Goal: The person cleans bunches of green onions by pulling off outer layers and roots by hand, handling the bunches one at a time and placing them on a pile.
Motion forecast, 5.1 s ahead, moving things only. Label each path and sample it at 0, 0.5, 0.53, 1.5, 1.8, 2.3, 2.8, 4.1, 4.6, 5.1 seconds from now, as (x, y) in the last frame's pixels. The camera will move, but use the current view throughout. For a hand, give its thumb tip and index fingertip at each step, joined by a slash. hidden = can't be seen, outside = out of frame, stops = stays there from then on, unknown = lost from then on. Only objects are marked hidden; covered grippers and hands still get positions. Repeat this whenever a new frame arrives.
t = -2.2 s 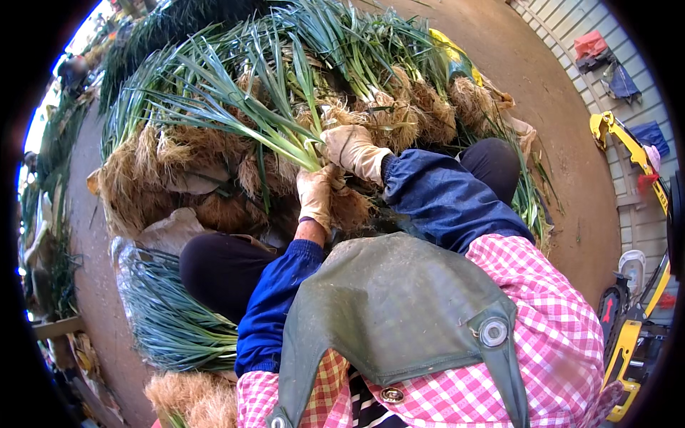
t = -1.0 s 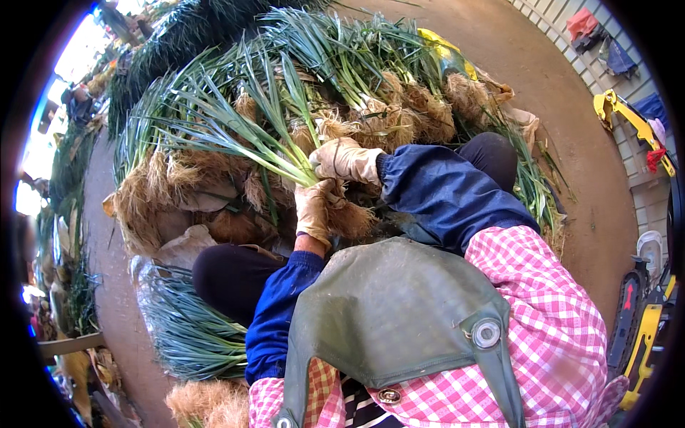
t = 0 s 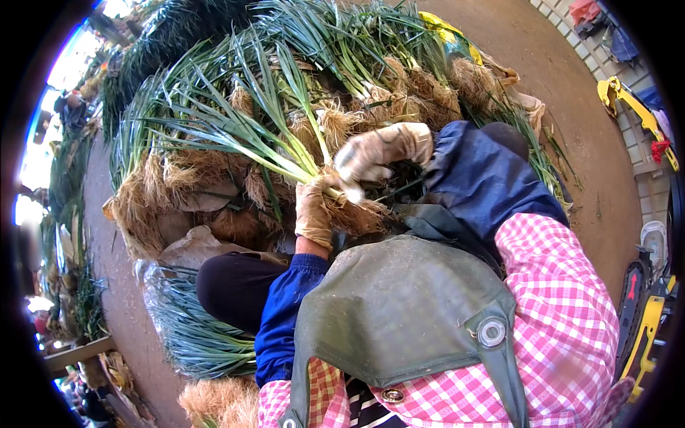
bunch of green onions: (283, 153) (289, 147) (288, 145) (270, 138) (270, 141) (272, 143) (288, 134) (289, 142) stops
small clump of green onions: hidden (363, 77) (363, 77) (353, 77) (353, 57) (324, 87) (322, 115) hidden hidden hidden
left hand: (327, 175)/(326, 166) (324, 172)/(335, 162) (323, 174)/(332, 163) (326, 159)/(328, 153) (323, 159)/(330, 145) (318, 158)/(326, 151) (337, 157)/(342, 151) (344, 167)/(345, 160) (340, 165)/(346, 159) (330, 175)/(339, 155)
right hand: (347, 180)/(350, 183) (301, 134)/(312, 143) (299, 136)/(310, 143) (372, 96)/(375, 96) (370, 78)/(368, 79) (350, 123)/(350, 121) (333, 136)/(347, 147) (339, 118)/(337, 131) (385, 65)/(381, 80) (319, 101)/(309, 120)

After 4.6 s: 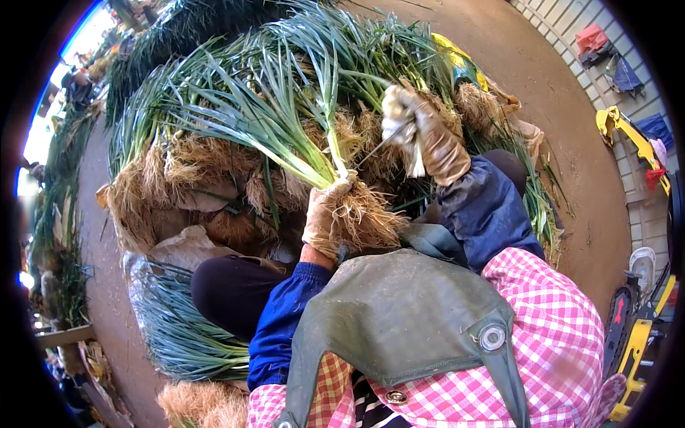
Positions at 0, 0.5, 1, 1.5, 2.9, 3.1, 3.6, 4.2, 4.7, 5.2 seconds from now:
single green onion: hidden hidden hidden hidden hidden hidden hidden (375, 106) (375, 99) (353, 73)
left hand: (347, 179)/(352, 173) (338, 187)/(348, 169) (351, 184)/(360, 182) (334, 178)/(352, 171) (348, 183)/(346, 181) (346, 180)/(347, 177) (341, 174)/(347, 168) (342, 172)/(349, 163) (311, 168)/(324, 152) (338, 168)/(349, 154)
right hand: (403, 86)/(398, 100) (333, 114)/(320, 131) (313, 124)/(321, 114) (346, 157)/(341, 165) (310, 128)/(311, 127) (324, 126)/(316, 137) (358, 172)/(348, 189) (556, 147)/(558, 146) (388, 121)/(393, 123) (370, 120)/(378, 97)

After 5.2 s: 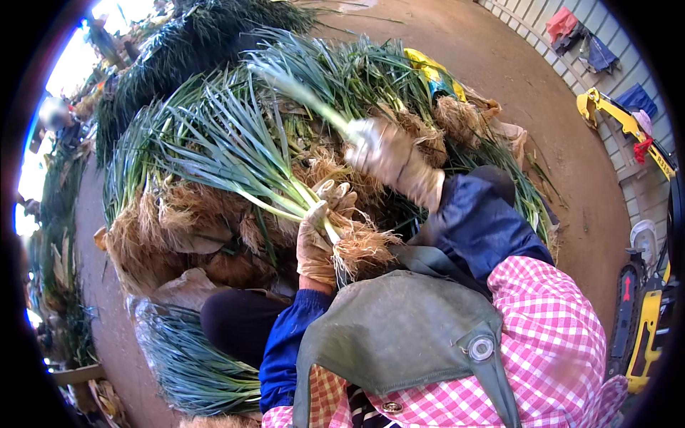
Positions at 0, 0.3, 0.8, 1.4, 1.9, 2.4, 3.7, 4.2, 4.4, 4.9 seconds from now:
bunch of green onions: (278, 187) (295, 179) (291, 189) (294, 193) (295, 193) (296, 179) (293, 185) (290, 185) (295, 185) (298, 192)
single green onion: (326, 112) (322, 157) hidden hidden hidden hidden hidden hidden hidden hidden
long green onion leaf: hidden hidden hidden hidden hidden hidden (290, 184) (287, 275) (443, 114) hidden
left hand: (324, 204)/(334, 189) (337, 201)/(349, 197) (342, 217)/(344, 211) (327, 214)/(334, 200) (334, 208)/(345, 192) (347, 212)/(351, 208) (325, 220)/(336, 209) (330, 213)/(340, 205) (335, 211)/(346, 202) (343, 227)/(359, 218)
right hand: (350, 154)/(356, 130) (360, 131)/(349, 141) (310, 153)/(319, 151) (352, 195)/(341, 201) (507, 129)/(498, 135) (316, 169)/(329, 153) (344, 197)/(342, 215) (388, 233)/(376, 243) (487, 144)/(483, 153) (320, 190)/(306, 207)

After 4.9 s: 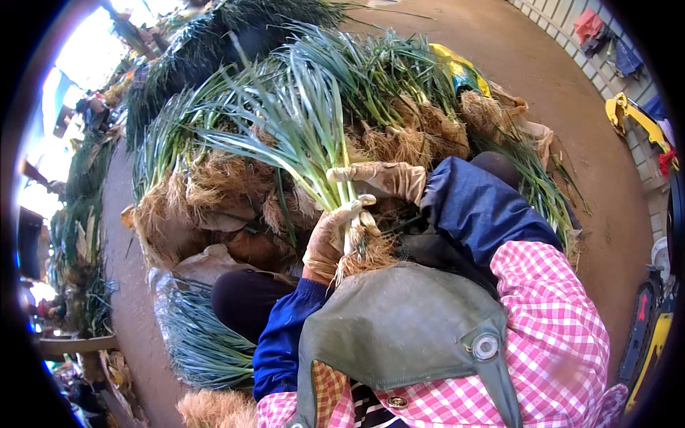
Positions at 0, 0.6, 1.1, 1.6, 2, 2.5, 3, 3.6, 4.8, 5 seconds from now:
bunch of green onions: (319, 171) (341, 100) (374, 85) (375, 87) (372, 75) (390, 68) (401, 68) (396, 67) (386, 68) (388, 68)
left hand: (358, 206)/(375, 199) (332, 208)/(338, 194) (324, 129)/(319, 116) (354, 135)/(347, 137) (354, 227)/(345, 197) (373, 178)/(380, 195) (355, 166)/(365, 195) (347, 155)/(327, 153) (340, 246)/(336, 247) (352, 221)/(337, 189)
right hand: (340, 170)/(327, 187) (332, 79)/(308, 79) (356, 59)/(360, 58) (349, 68)/(346, 75) (383, 53)/(375, 51) (400, 48)/(392, 45) (420, 50)/(416, 51) (404, 48)/(397, 46) (377, 53)/(367, 48) (375, 56)/(369, 52)

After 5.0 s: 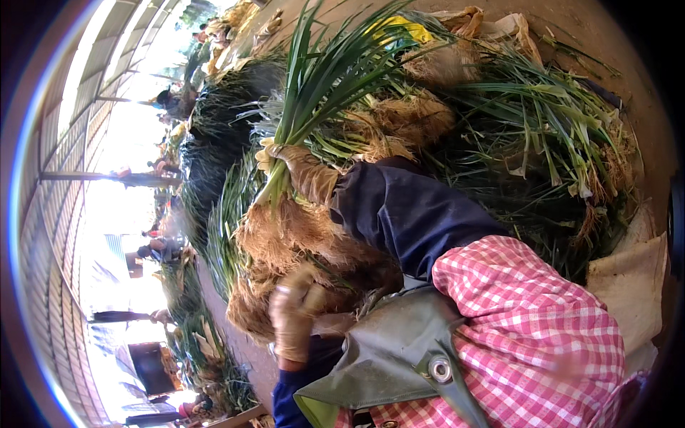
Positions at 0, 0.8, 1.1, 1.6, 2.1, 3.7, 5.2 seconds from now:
bunch of green onions: (289, 139) (260, 117) (271, 101) (265, 94) (195, 119) (294, 160) hidden
left hand: (326, 289)/(307, 269) (227, 176)/(221, 169) (217, 158)/(210, 148) (174, 160)/(172, 150) (97, 182)/(93, 157) (184, 393)/(179, 391) (355, 381)/(355, 382)
right hand: (269, 146)/(266, 142) (338, 123)/(335, 118) (308, 137)/(314, 105) (344, 85)/(335, 88) (483, 43)/(481, 40) (365, 117)/(367, 117) (364, 137)/(363, 131)

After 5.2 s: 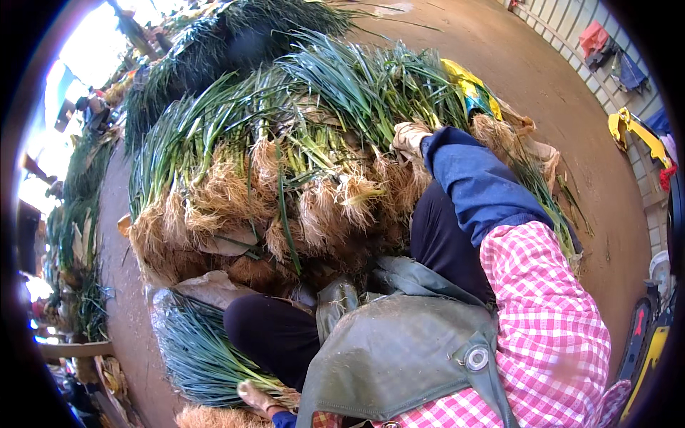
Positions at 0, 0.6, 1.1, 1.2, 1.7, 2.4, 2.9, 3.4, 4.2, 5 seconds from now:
small bunch of green onions: (375, 120) (354, 123) (353, 147) (345, 153) (336, 148) (325, 157) (366, 152) (341, 165) (328, 163) (370, 156)
left hand: (248, 376)/(244, 377) (322, 184)/(329, 177) (363, 179)/(366, 179) (360, 180)/(362, 178) (361, 175)/(362, 172) (336, 176)/(347, 177) (386, 198)/(390, 193) (345, 189)/(372, 192) (318, 191)/(341, 184) (372, 180)/(384, 182)
right hand: (401, 143)/(406, 138) (363, 130)/(364, 136) (362, 164)/(368, 166) (366, 164)/(373, 162) (364, 133)/(365, 115) (391, 191)/(384, 195) (355, 145)/(367, 141) (352, 177)/(361, 182) (385, 270)/(391, 269) (376, 203)/(375, 202)

